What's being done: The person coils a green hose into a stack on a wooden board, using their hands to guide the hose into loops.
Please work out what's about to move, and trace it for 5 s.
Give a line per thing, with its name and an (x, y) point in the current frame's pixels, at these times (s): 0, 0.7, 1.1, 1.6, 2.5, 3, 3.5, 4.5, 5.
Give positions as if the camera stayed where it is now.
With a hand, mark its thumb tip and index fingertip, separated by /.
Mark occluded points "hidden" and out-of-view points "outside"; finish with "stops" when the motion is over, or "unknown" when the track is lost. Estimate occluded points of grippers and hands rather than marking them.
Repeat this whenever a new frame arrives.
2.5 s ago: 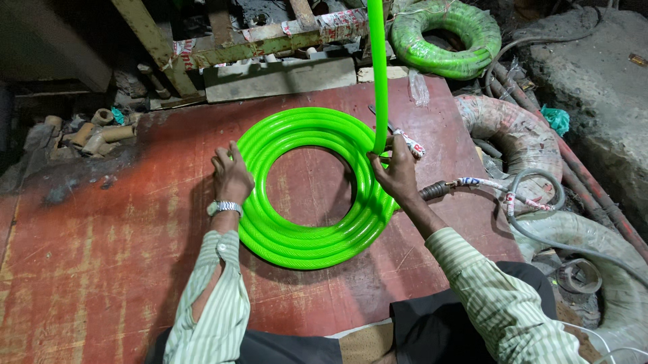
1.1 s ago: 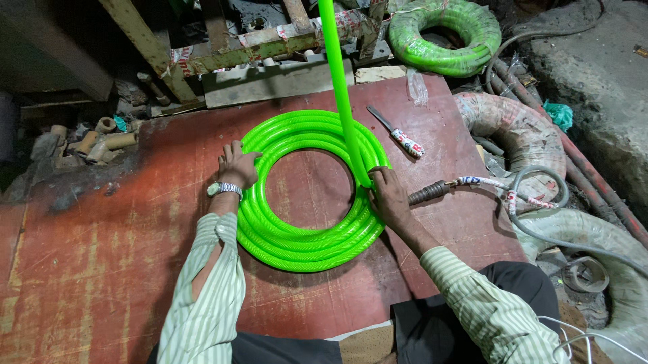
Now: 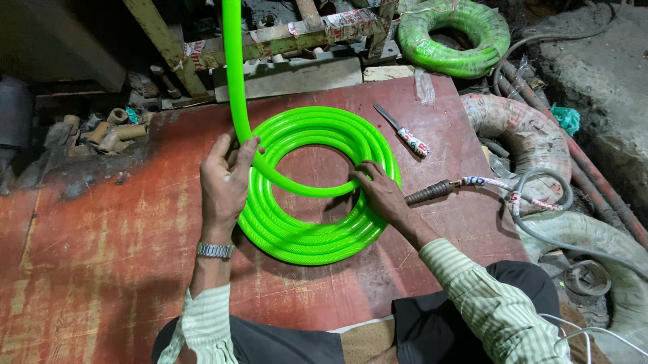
left hand: (253, 141)/(248, 127) (253, 160)/(249, 148) (258, 163)/(257, 155) (264, 171)/(259, 162) (253, 161)/(234, 145) (253, 177)/(242, 154) (257, 180)/(249, 161) (270, 185)/(279, 158) (258, 189)/(261, 164)
right hand: (360, 185)/(351, 177) (365, 187)/(358, 180) (358, 203)/(354, 185) (332, 218)/(327, 206) (340, 225)/(336, 219) (340, 227)/(337, 221) (311, 235)/(307, 225) (296, 151)/(302, 141) outside

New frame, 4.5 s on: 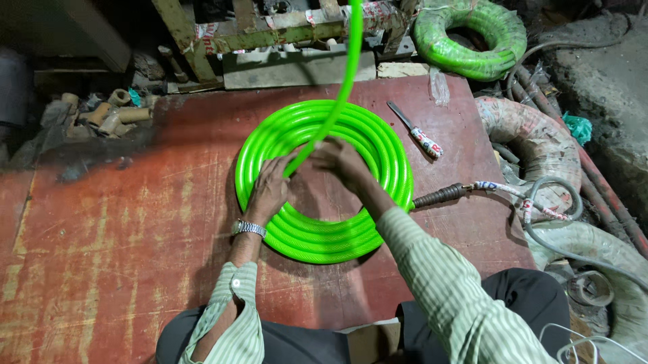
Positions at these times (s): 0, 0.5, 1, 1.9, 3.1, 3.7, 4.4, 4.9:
left hand: (285, 178)/(297, 151) (270, 182)/(275, 156) (266, 181)/(280, 161) (275, 184)/(274, 165) (278, 156)/(288, 146) (277, 159)/(287, 145) (273, 164)/(283, 149) (267, 158)/(281, 146)
right hand: (314, 145)/(319, 135) outside outside (415, 43)/(424, 32) (402, 103)/(414, 95) (412, 121)/(425, 115) (372, 159)/(387, 149) (373, 169)/(386, 161)

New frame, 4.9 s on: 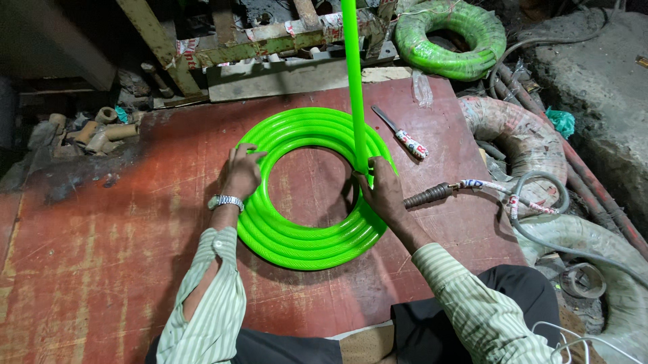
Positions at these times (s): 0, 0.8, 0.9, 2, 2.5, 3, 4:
left hand: (252, 168)/(265, 155) (261, 195)/(260, 173) (260, 194)/(260, 172) (252, 130)/(243, 118) (247, 157)/(242, 145) (252, 164)/(248, 153) (264, 181)/(255, 167)
right hand: (356, 173)/(368, 164) (356, 190)/(364, 180) (357, 191)/(364, 180) (346, 199)/(348, 185) (346, 202)/(347, 187) (339, 218)/(334, 203) (327, 226)/(324, 217)

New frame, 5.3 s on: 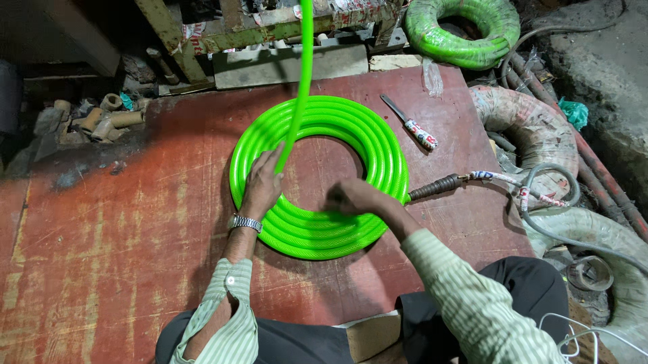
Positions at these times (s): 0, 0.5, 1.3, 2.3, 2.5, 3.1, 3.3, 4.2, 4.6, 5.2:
left hand: (279, 176)/(282, 141) (276, 179)/(289, 146) (275, 181)/(279, 162) (276, 157)/(283, 146) (277, 155)/(287, 148) (280, 160)/(289, 149) (280, 160)/(289, 149) (267, 156)/(272, 143) (278, 177)/(282, 158) (283, 180)/(283, 163)
right hand: (324, 208)/(332, 207) (394, 18)/(398, 7) (383, 34)/(386, 31) (365, 98)/(375, 90) (375, 108)/(385, 103) (382, 128)/(394, 122) (375, 135)/(388, 131) (374, 161)/(388, 156) (370, 168)/(384, 165) (368, 178)/(375, 171)

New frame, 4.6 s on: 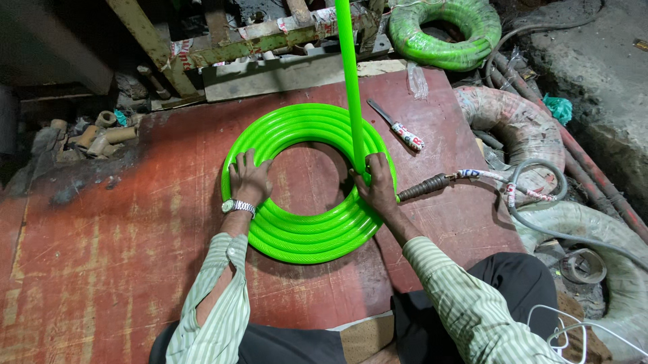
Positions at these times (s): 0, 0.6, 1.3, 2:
left hand: (267, 183)/(270, 164) (271, 185)/(271, 169) (278, 93)/(269, 76) (252, 158)/(248, 142)
right hand: (353, 169)/(366, 166) (352, 179)/(358, 172) (355, 188)/(355, 175) (362, 175)/(361, 157)

